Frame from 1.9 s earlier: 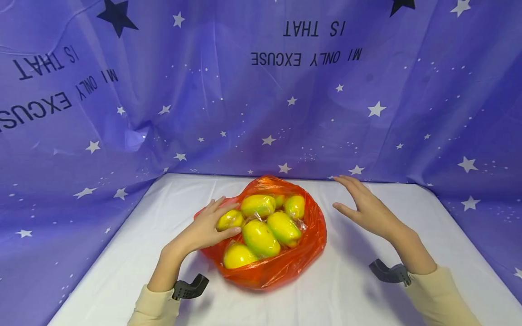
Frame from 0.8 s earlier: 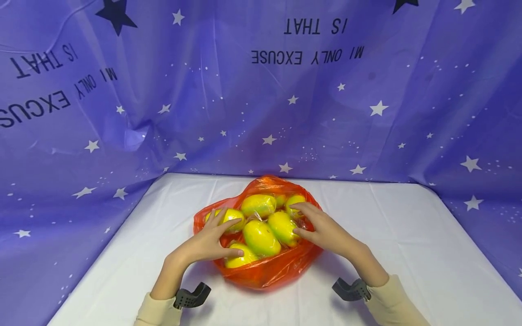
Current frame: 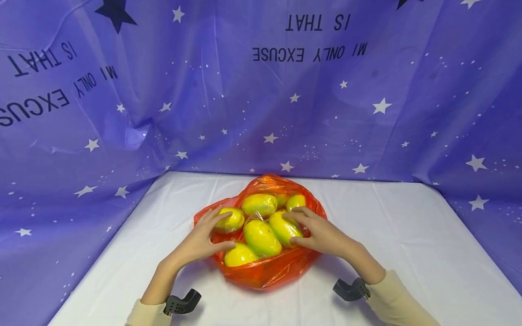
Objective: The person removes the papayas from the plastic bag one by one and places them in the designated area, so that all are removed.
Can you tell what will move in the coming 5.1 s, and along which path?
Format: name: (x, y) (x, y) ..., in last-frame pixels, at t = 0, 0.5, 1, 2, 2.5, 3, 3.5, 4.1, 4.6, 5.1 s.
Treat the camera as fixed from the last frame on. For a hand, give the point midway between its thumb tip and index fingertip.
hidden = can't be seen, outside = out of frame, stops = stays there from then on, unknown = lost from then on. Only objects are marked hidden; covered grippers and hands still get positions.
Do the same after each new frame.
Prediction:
yellow plastic-wrapped papaya: (285, 228) (285, 228) (285, 228) (286, 226) (288, 226) (292, 224) (302, 216) (315, 212) (328, 215) (342, 212)
left hand: (231, 230) (214, 227) (205, 229) (212, 235) stops
right hand: (286, 230) (286, 232) (286, 232) (287, 230) (292, 226) (298, 222) (311, 217) (323, 210) (335, 216) (349, 212)

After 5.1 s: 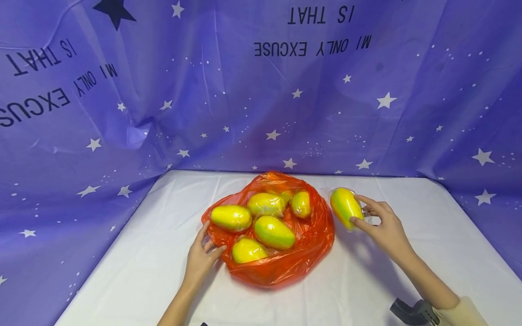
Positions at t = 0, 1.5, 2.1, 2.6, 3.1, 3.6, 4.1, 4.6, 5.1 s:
right hand: (354, 209) (359, 217) (358, 216) (358, 214) (353, 212) (325, 213) (305, 213) (287, 223) (280, 233)

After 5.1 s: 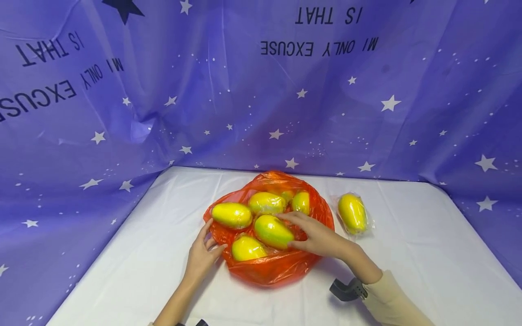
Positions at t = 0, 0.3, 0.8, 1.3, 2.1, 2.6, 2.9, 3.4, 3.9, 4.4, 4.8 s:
yellow-green plastic-wrapped papaya: (274, 232) (273, 233) (272, 233) (273, 233) (275, 237) (280, 233) (284, 233) (295, 231) (306, 228) (317, 226) (329, 224)
right hand: (280, 232) (276, 236) (273, 237) (273, 237) (277, 238) (282, 234) (287, 234) (298, 233) (310, 230) (322, 228) (333, 226)

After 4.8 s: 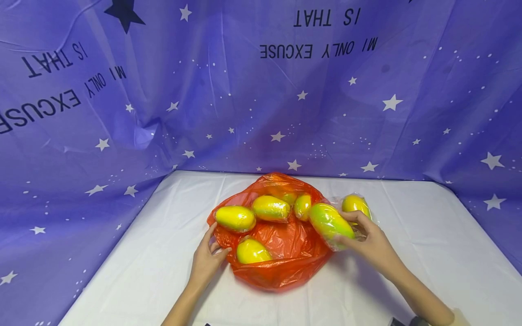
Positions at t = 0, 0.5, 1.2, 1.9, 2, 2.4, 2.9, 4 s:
yellow-green plastic-wrapped papaya: (332, 225) (346, 220) (366, 210) (376, 205) (377, 204) (385, 203) (391, 204) (393, 211)
right hand: (337, 227) (353, 223) (372, 210) (384, 203) (385, 202) (392, 201) (398, 201) (400, 210)

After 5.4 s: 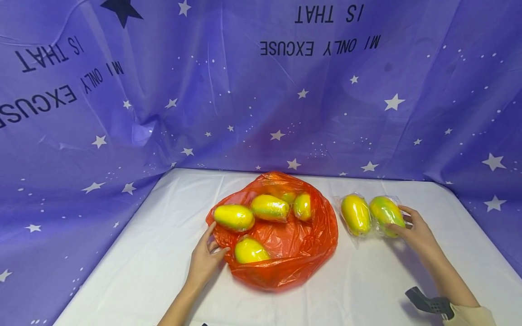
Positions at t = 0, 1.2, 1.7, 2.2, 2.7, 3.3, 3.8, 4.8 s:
right hand: (395, 216) (398, 211) (380, 206) (344, 209) (321, 215) (292, 227) (274, 241) (258, 250)

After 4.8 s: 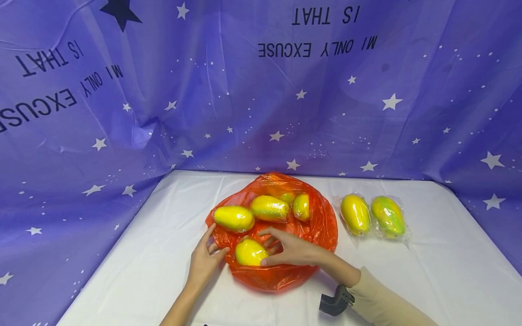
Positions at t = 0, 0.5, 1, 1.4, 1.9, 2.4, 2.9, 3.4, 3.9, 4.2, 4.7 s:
yellow plastic-wrapped papaya: (252, 254) (252, 251) (256, 248) (261, 241) (271, 230) (279, 229) (296, 226) (312, 226) (327, 229) (335, 228) (348, 225)
right hand: (258, 251) (257, 248) (260, 243) (265, 234) (276, 223) (286, 222) (304, 219) (322, 221) (339, 224) (348, 224) (362, 222)

